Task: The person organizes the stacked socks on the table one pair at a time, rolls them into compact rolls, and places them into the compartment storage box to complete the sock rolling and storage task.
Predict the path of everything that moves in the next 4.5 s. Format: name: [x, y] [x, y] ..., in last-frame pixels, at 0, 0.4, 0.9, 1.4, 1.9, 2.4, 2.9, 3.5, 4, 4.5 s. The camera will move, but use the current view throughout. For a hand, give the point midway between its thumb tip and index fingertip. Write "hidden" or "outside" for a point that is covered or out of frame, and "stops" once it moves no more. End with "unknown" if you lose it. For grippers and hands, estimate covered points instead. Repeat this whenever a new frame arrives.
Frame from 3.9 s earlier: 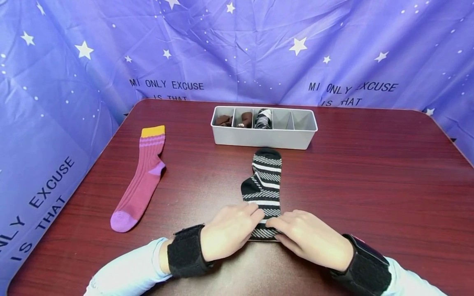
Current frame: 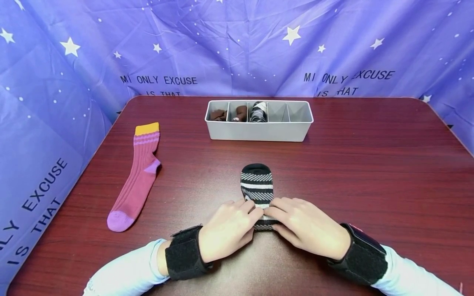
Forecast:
black and white striped socks: [258, 198] [259, 198] [259, 198] [260, 200] [263, 197] [263, 203] [263, 209] [265, 216] stops
left hand: [262, 221] [261, 219] [256, 216] [259, 222] [265, 222] [262, 224] [271, 227] [270, 226] [270, 227] [266, 219]

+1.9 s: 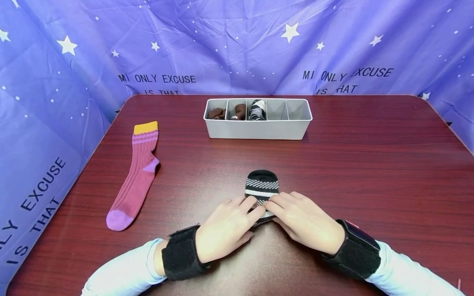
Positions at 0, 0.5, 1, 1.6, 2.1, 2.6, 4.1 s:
black and white striped socks: [262, 196] [262, 202] [262, 208] [264, 215] [265, 214] [265, 213] [262, 222]

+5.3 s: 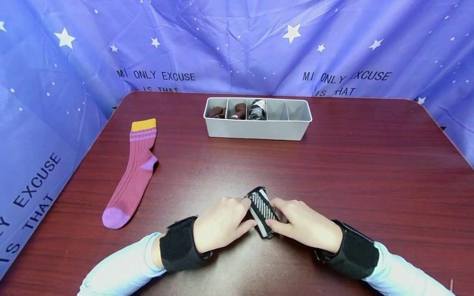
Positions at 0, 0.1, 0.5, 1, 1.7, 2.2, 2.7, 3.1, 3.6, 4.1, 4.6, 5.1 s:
black and white striped socks: [262, 212] [264, 213] [266, 197] [264, 192] [273, 108] [282, 107] [288, 111] [289, 114] [289, 118] [285, 117] [280, 116] [280, 116]
left hand: [257, 219] [259, 217] [262, 192] [268, 191] [279, 113] [285, 110] [288, 107] [293, 107] [291, 108] [286, 111] [277, 98] [210, 114]
right hand: [272, 219] [273, 219] [275, 205] [275, 199] [298, 112] [316, 109] [315, 110] [314, 110] [314, 110] [313, 111] [313, 111] [316, 107]

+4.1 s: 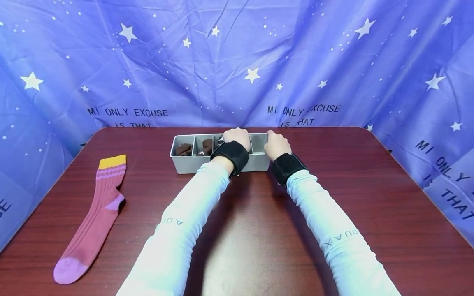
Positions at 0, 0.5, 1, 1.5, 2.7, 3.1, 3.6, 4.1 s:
pink socks with yellow cuff: [101, 215] [101, 215] [101, 215] [99, 198] [211, 236] [214, 224] [217, 226] [233, 240]
left hand: [251, 139] [240, 128] [177, 145] [121, 221] [214, 273] [210, 248] [210, 214] [237, 219]
right hand: [275, 138] [275, 138] [277, 134] [280, 137] [245, 200] [245, 199] [270, 280] outside

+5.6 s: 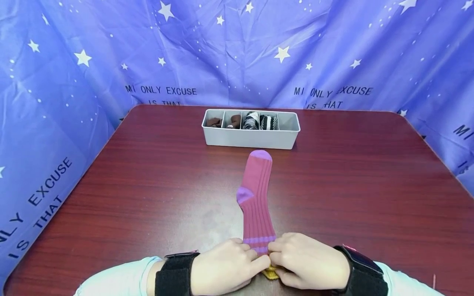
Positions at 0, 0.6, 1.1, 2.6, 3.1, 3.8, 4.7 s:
pink socks with yellow cuff: [256, 208] [256, 206] [256, 203] [254, 200] [255, 199] [254, 193] [255, 188]
left hand: [264, 270] [256, 257] [256, 250] [258, 245] [253, 241] [253, 228] [264, 224]
right hand: [285, 272] [280, 262] [281, 258] [274, 247] [271, 234] [270, 235] [266, 214]

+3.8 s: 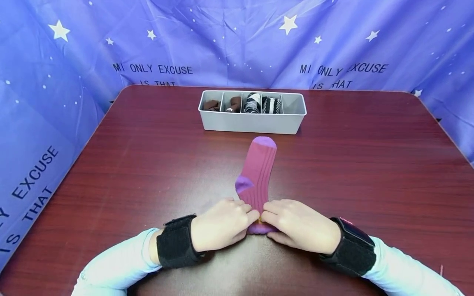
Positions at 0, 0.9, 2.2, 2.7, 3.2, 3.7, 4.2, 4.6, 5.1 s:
pink socks with yellow cuff: [256, 187] [256, 181] [260, 195] [260, 192] [261, 190] [260, 189] [263, 205] [261, 206] [260, 198]
left hand: [254, 224] [266, 220] [261, 232] [257, 217] [258, 218] [256, 216] [261, 230] [265, 223] [267, 229]
right hand: [273, 232] [268, 209] [278, 229] [270, 224] [269, 216] [268, 221] [276, 228] [278, 223] [273, 213]

